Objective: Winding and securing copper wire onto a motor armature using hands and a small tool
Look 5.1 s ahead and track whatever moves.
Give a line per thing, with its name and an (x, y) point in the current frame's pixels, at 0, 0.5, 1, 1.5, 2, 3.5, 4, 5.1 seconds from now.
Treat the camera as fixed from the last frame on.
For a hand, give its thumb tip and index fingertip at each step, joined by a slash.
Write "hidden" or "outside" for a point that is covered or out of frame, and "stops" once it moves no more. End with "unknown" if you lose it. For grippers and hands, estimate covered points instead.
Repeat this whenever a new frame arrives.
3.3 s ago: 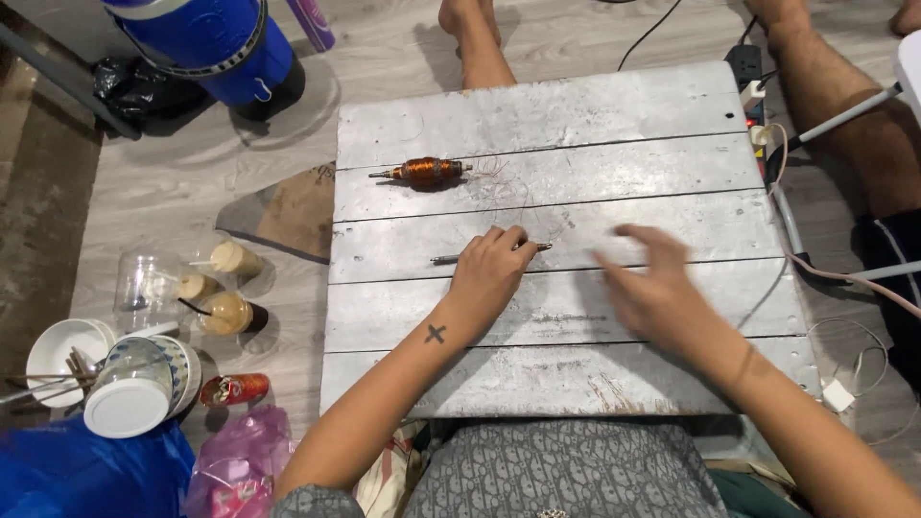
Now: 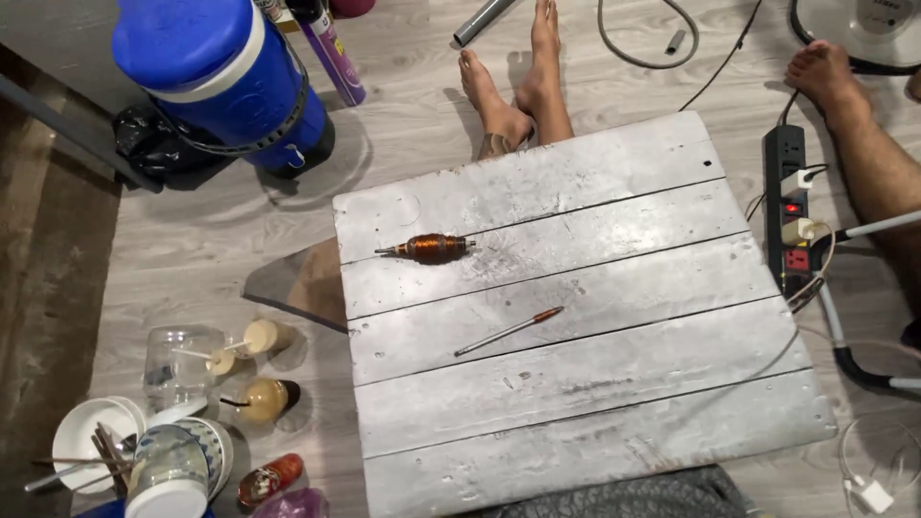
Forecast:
pen-like tool with copper-colored tip: (508, 331) (508, 331) (508, 331) (508, 331) (508, 331) (508, 331) (530, 358) (533, 363)
white wooden plank table: (561, 305) (561, 305) (561, 305) (561, 305) (561, 305) (590, 338) stops
right hand: (832, 462)/(855, 486) outside unknown

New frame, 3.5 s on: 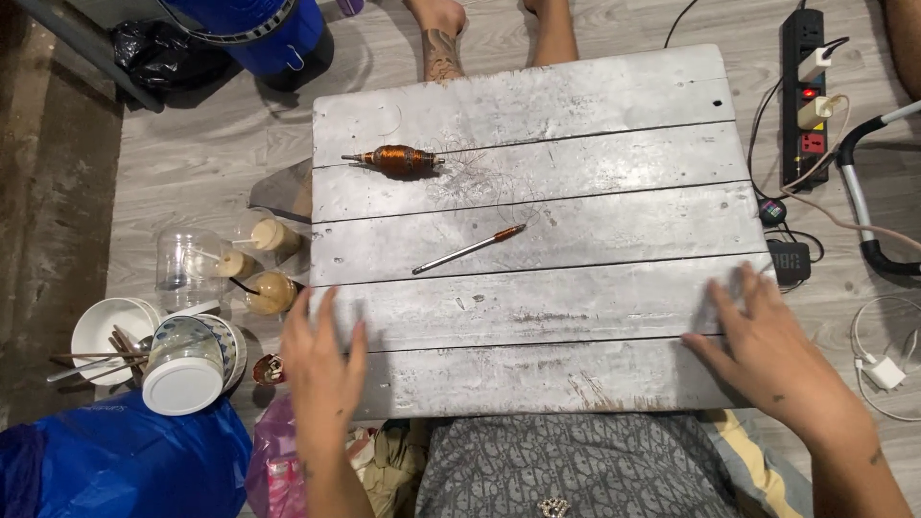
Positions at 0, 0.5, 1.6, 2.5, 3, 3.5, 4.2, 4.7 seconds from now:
thin loose copper wire: (482, 176) (482, 176) (482, 176) (463, 165) (460, 163) (452, 174) (451, 177) (478, 166)
left hand: (366, 322)/(338, 290) (502, 249)/(497, 234) (461, 217)/(465, 205) (385, 180)/(385, 145) (381, 180)/(382, 137) (375, 177)/(376, 142) (387, 182)/(384, 131) (418, 164)/(414, 147)
right hand: (678, 332)/(706, 286) (563, 269)/(554, 240) (549, 253)/(545, 241) (462, 140)/(455, 124) (447, 138)/(444, 119) (442, 150)/(430, 130) (440, 170)/(434, 165) (487, 131)/(474, 119)

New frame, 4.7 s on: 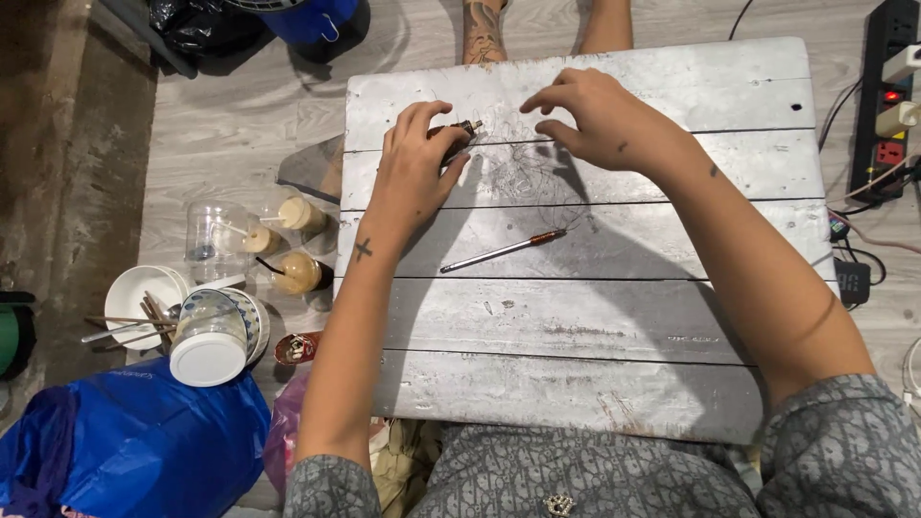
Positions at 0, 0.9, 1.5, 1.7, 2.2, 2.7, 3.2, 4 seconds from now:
pen-like tool with copper-colored tip: (504, 252) (504, 252) (532, 248) (513, 250) (504, 257) (500, 260) (465, 223) (439, 197)
thin loose copper wire: (530, 165) (536, 166) (536, 166) (536, 166) (536, 166) (516, 176) stops
left hand: (465, 159)/(463, 141) (411, 135)/(415, 118) (542, 249)/(536, 235) (561, 242)/(549, 227) (554, 232)/(542, 229) (536, 243)/(536, 241) (492, 197)/(499, 202) (453, 166)/(463, 180)
right hand: (543, 127)/(529, 113) (575, 179)/(564, 111) (628, 201)/(621, 166) (623, 196)/(619, 162) (623, 192)/(621, 136) (548, 245)/(532, 215) (541, 207)/(530, 204) (551, 203)/(544, 206)

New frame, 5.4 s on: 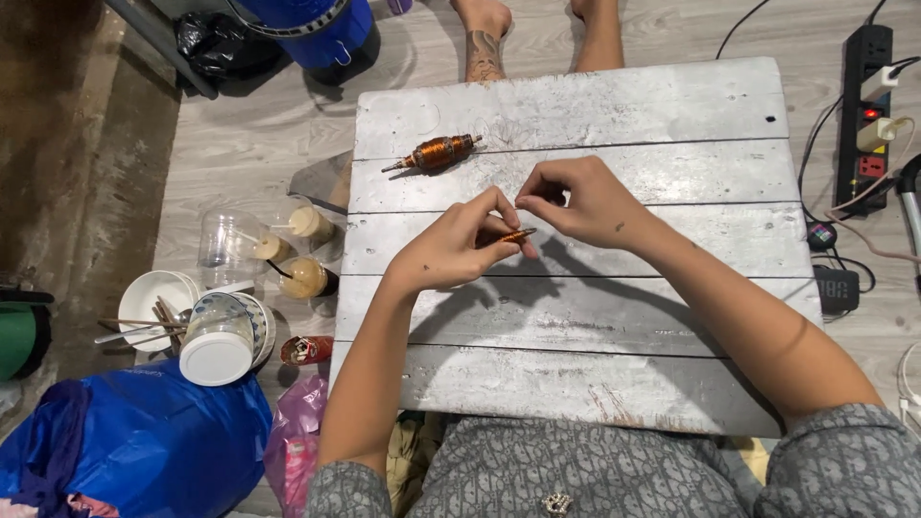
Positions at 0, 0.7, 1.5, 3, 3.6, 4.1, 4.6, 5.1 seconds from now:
pen-like tool with copper-colored tip: (498, 240) (477, 197) (480, 197) (485, 225) (475, 197) (479, 217) (476, 203) (476, 205)
thin loose copper wire: (518, 209) (512, 198) (516, 187) (514, 205) (512, 182) (513, 202) (511, 189) (509, 189)
left hand: (511, 251)/(516, 229) (495, 197)/(497, 189) (494, 194)/(504, 194) (502, 223)/(506, 225) (496, 188)/(495, 187) (500, 217)/(501, 216) (496, 198)/(496, 193) (497, 199)/(500, 196)

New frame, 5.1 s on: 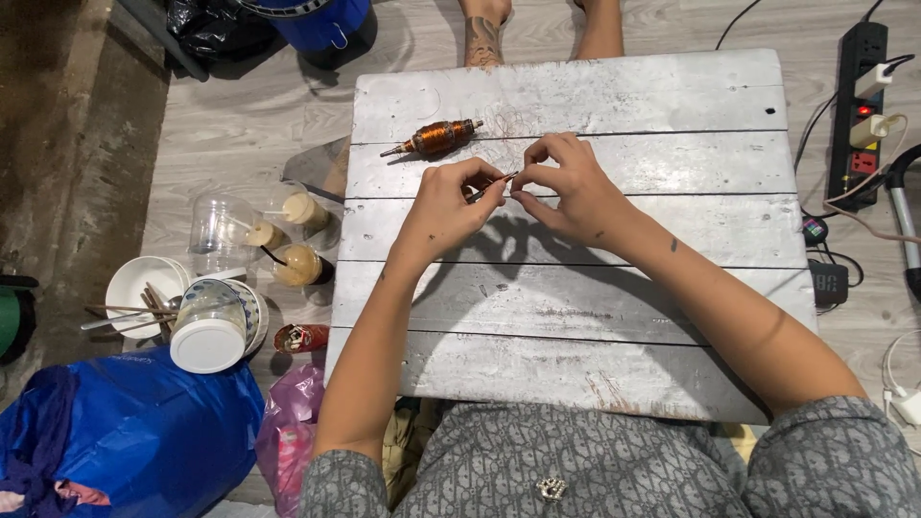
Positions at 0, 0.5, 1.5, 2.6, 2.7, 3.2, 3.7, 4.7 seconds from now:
pen-like tool with copper-colored tip: (478, 194) (480, 192) (466, 183) (465, 178) (460, 178) (471, 183) (485, 184) (459, 176)
thin loose copper wire: (511, 180) (513, 162) (521, 165) (512, 176) (512, 172) (519, 171) (509, 198) (519, 160)
left hand: (500, 188)/(502, 186) (500, 190)/(500, 187) (485, 163)/(491, 167) (490, 164)/(504, 175) (486, 161)/(501, 173) (499, 171)/(509, 177) (511, 171)/(513, 167) (485, 162)/(498, 181)
right hand: (520, 194)/(522, 190) (531, 176)/(520, 153) (545, 162)/(547, 162) (520, 180)/(517, 176) (526, 173)/(524, 170) (529, 170)/(523, 169) (513, 199)/(515, 203) (540, 155)/(557, 198)

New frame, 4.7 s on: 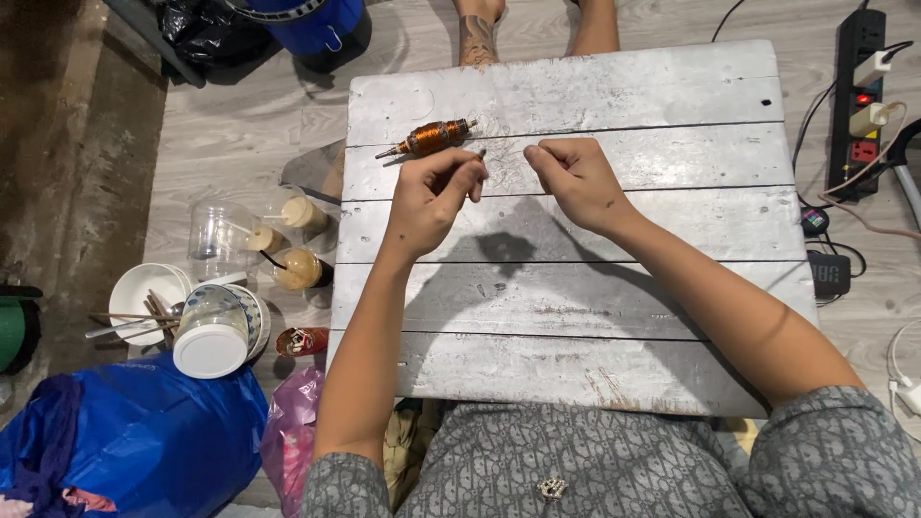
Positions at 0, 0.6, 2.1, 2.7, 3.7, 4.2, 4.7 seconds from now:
pen-like tool with copper-colored tip: (450, 174) (469, 185) (469, 185) (470, 186) (476, 214) (476, 221) (469, 193)
thin loose copper wire: (511, 155) (504, 175) (510, 174) (502, 185) (507, 195) (505, 196) (502, 185)
left hand: (476, 159)/(489, 177) (496, 175)/(506, 189) (485, 176)/(497, 180) (475, 179)/(481, 189) (493, 209)/(496, 221) (495, 217)/(501, 225) (481, 187)/(488, 197)
right hand: (532, 150)/(551, 192) (513, 181)/(501, 164) (518, 186)/(514, 182) (508, 199)/(505, 195) (512, 189)/(511, 188) (512, 189)/(510, 192) (509, 194)/(507, 196)

